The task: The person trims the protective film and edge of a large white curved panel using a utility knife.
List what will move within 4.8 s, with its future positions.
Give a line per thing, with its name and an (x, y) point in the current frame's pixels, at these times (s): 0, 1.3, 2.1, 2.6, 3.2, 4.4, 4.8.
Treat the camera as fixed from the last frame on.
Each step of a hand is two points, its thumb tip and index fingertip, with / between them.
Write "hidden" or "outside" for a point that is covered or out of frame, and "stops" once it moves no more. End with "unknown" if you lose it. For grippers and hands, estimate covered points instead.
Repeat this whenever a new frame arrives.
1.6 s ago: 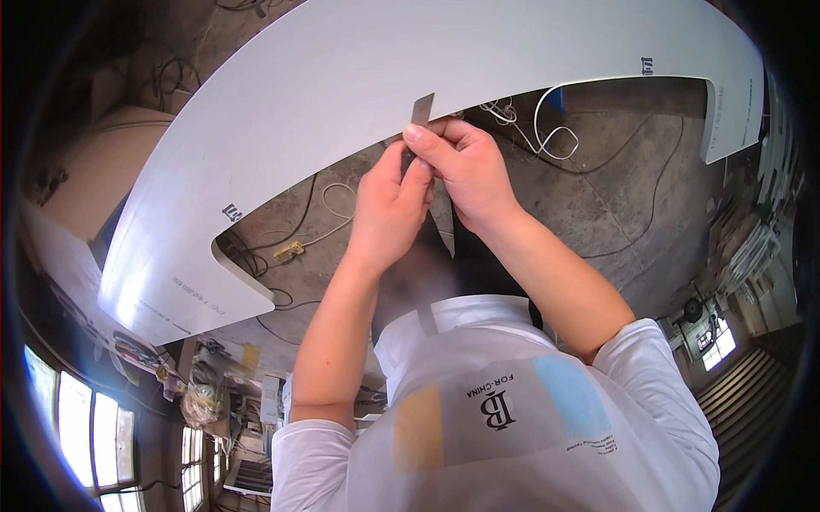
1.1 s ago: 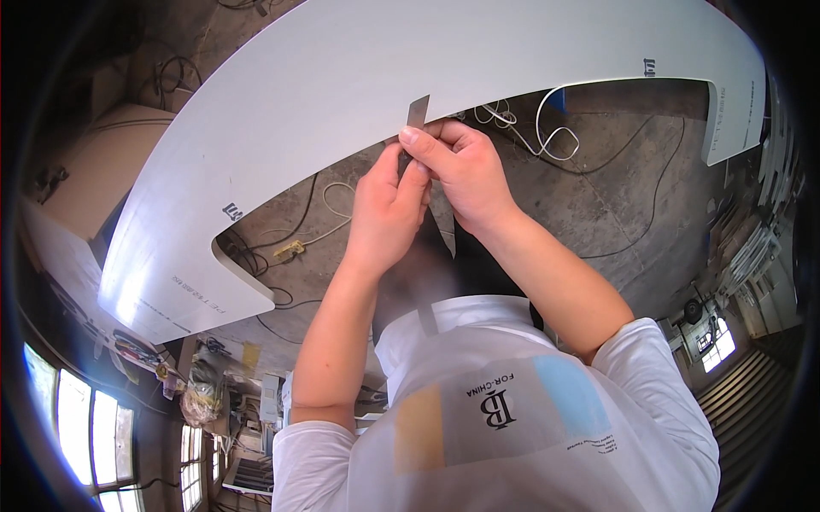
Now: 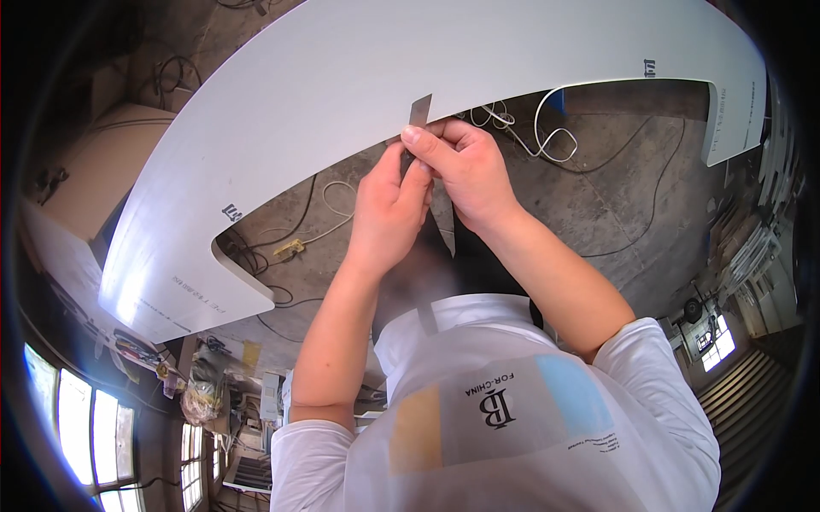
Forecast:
black-handled utility knife: (410, 145) (420, 144) (468, 180) (332, 211) (273, 193) (375, 190) (402, 179)
left hand: (427, 156)/(432, 162) (436, 156)/(444, 156) (488, 195)/(480, 189) (355, 202)/(347, 179) (279, 167)/(275, 162) (386, 204)/(388, 203) (411, 195)/(412, 199)
right hand: (414, 127)/(411, 145) (426, 125)/(422, 144) (488, 152)/(478, 165) (692, 176)/(678, 170) (701, 134)/(689, 127) (693, 165)/(677, 155) (711, 162)/(696, 152)

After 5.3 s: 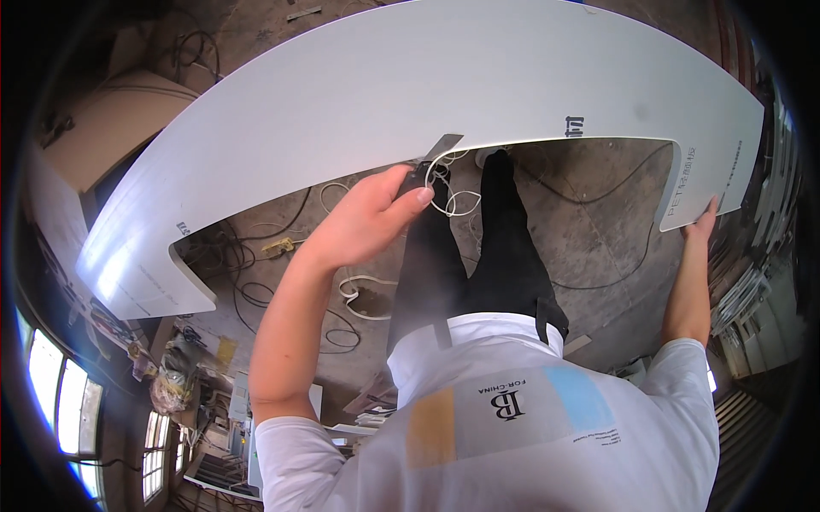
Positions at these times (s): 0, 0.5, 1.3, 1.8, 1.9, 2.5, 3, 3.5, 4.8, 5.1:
black-handled utility knife: (420, 172) (434, 170) (503, 158) (568, 147) (575, 147) (607, 146) (624, 142) (618, 143) (637, 159) (630, 150)
left hand: (427, 189)/(423, 198) (444, 188)/(424, 199) (516, 178)/(495, 188) (578, 166)/(559, 174) (586, 164)/(568, 174) (617, 160)/(598, 173) (635, 158)/(616, 168) (629, 160)/(610, 173) (639, 173)/(624, 176) (634, 164)/(618, 173)
right hand: (714, 193)/(701, 182) (712, 193)/(700, 182) (710, 193)/(695, 179) (706, 194)/(693, 179) (705, 194)/(692, 179) (703, 195)/(686, 182) (697, 196)/(681, 184) (714, 194)/(702, 181) (708, 193)/(696, 182) (706, 194)/(694, 183)

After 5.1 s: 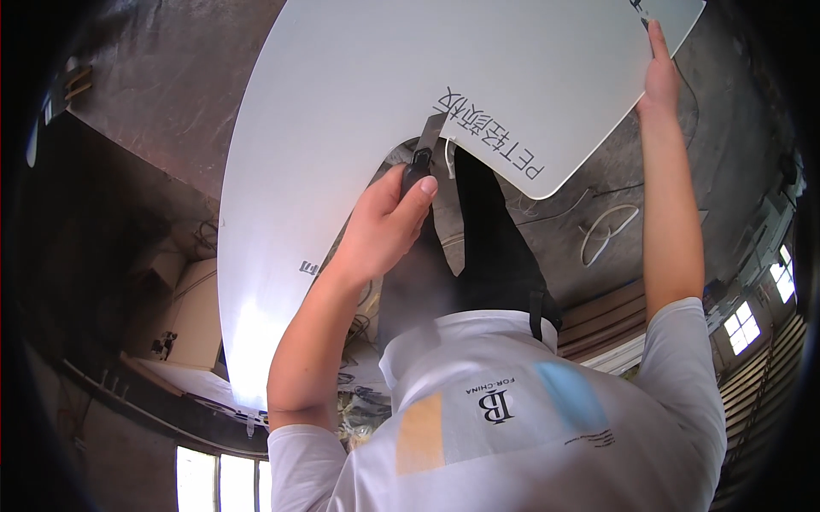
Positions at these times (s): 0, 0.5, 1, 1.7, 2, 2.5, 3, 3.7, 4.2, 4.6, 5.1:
black-handled utility knife: (419, 161) (431, 160) (433, 161) (447, 170) (451, 173) (472, 186) (486, 192) (502, 207) (531, 208) (558, 183) (550, 178)
left hand: (430, 175)/(425, 199) (442, 174)/(424, 199) (444, 176)/(423, 198) (454, 188)/(429, 201) (459, 191)/(423, 206) (478, 205)/(445, 213) (490, 213)/(464, 214) (514, 227)/(487, 228) (549, 221)/(536, 230) (574, 195)/(561, 206) (568, 192)/(557, 203)
right hand: (653, 26)/(630, 21) (654, 21)/(628, 11) (654, 21)/(627, 13) (651, 19)/(624, 8) (651, 19)/(625, 7) (650, 18)/(625, 8) (651, 19)/(627, 13) (649, 15)/(623, 7) (646, 15)/(624, 15) (641, 11)/(620, 11) unknown

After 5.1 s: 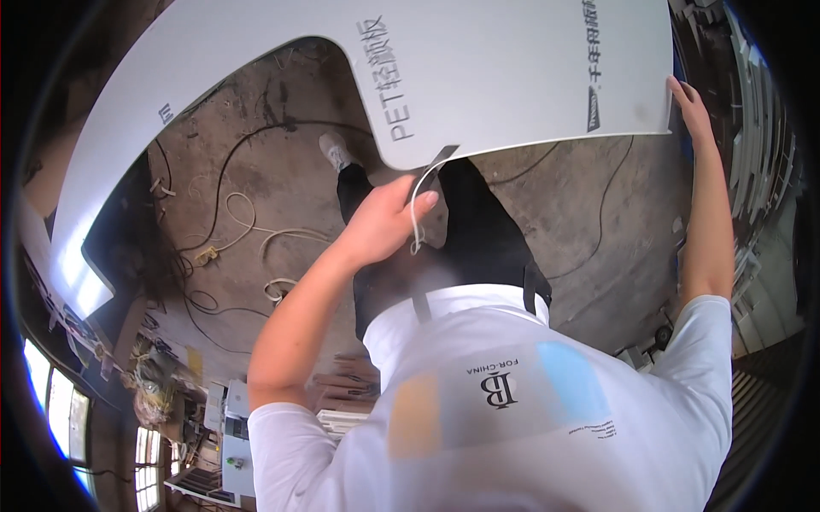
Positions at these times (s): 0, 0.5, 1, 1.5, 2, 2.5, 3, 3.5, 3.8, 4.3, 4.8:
black-handled utility knife: (424, 179) (450, 171) (505, 167) (546, 158) (581, 156) (606, 155) (628, 152) (593, 181) (575, 179) (591, 146) (591, 143)
left hand: (434, 197)/(417, 208) (460, 186)/(439, 200) (515, 183)/(489, 196) (558, 176)/(534, 189) (591, 169)/(574, 180) (613, 166)/(598, 175) (635, 164)/(619, 170) (602, 189)/(584, 190) (586, 186)/(578, 194) (599, 155)/(589, 165) (598, 153)/(588, 164)
right hand: (669, 76)/(680, 83) (655, 45)/(656, 46) (653, 44)/(650, 45) (643, 47)/(639, 46) (644, 43)/(635, 40) (640, 41)/(628, 37) (645, 44)/(631, 39) (635, 66)/(623, 62) (671, 126)/(665, 123) (605, 138)/(593, 143) (604, 135)/(594, 140)

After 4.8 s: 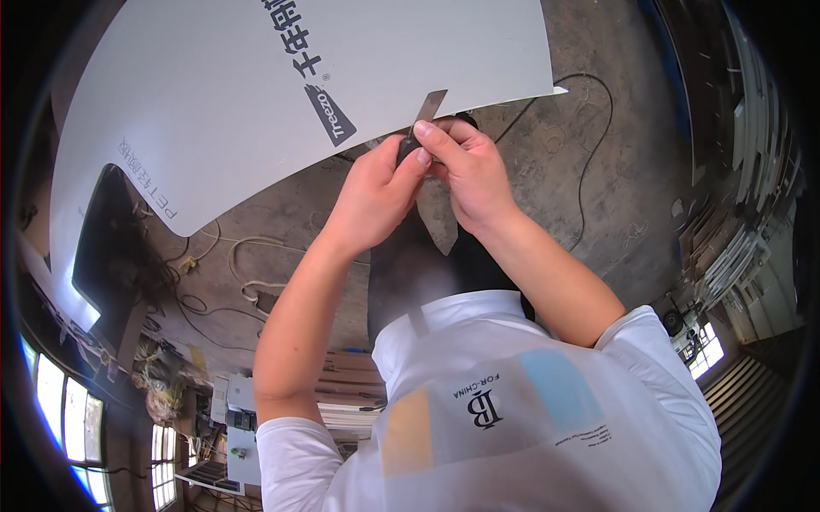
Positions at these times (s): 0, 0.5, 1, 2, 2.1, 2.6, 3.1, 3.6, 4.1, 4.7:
black-handled utility knife: (413, 138) (411, 140) (429, 136) (416, 141) (417, 142) (418, 142) (420, 142) (418, 141) (422, 141) (429, 140)
left hand: (425, 150)/(424, 166) (423, 154)/(423, 165) (441, 149)/(438, 161) (428, 154)/(428, 162) (429, 155)/(429, 164) (431, 149)/(429, 164) (434, 156)/(433, 170) (431, 151)/(431, 164) (434, 149)/(433, 163) (443, 150)/(439, 166)
right hand: (428, 123)/(418, 133) (426, 124)/(417, 135) (445, 120)/(434, 131) (430, 126)/(421, 135) (429, 125)/(420, 135) (431, 126)/(423, 137) (434, 126)/(425, 136) (431, 126)/(423, 135) (435, 125)/(426, 135) (444, 124)/(436, 135)

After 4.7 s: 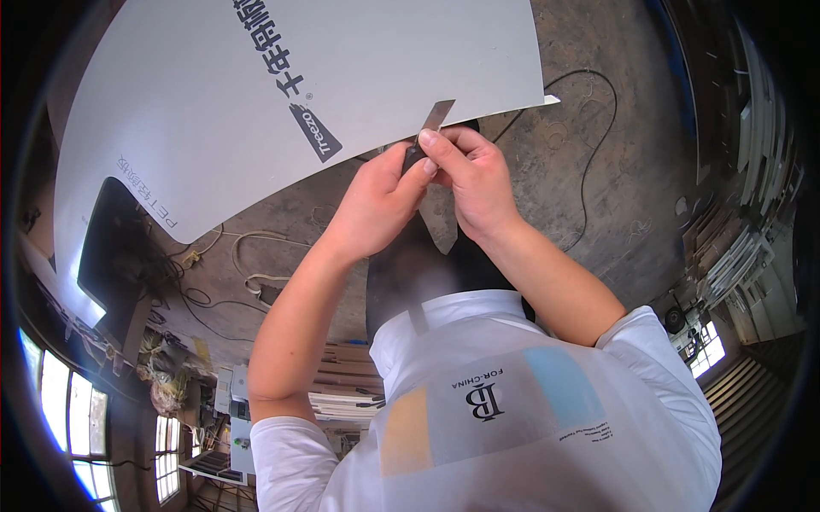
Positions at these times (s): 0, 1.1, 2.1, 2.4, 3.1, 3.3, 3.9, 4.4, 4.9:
black-handled utility knife: (418, 148) (418, 147) (422, 146) (425, 145) (434, 143) (439, 141) (457, 136) (475, 132) (506, 127)
left hand: (431, 158)/(428, 173) (429, 162)/(428, 170) (433, 162)/(427, 177) (437, 159)/(430, 176) (446, 157)/(438, 173) (451, 157)/(442, 173) (473, 143)/(461, 165) unknown
right hand: (431, 133)/(424, 143) (430, 133)/(421, 142) (434, 133)/(425, 141) (439, 130)/(430, 139) (448, 128)/(439, 137) (453, 127)/(443, 135) (472, 123)/(462, 129) (488, 118)/(479, 127) (522, 113)/(509, 119)

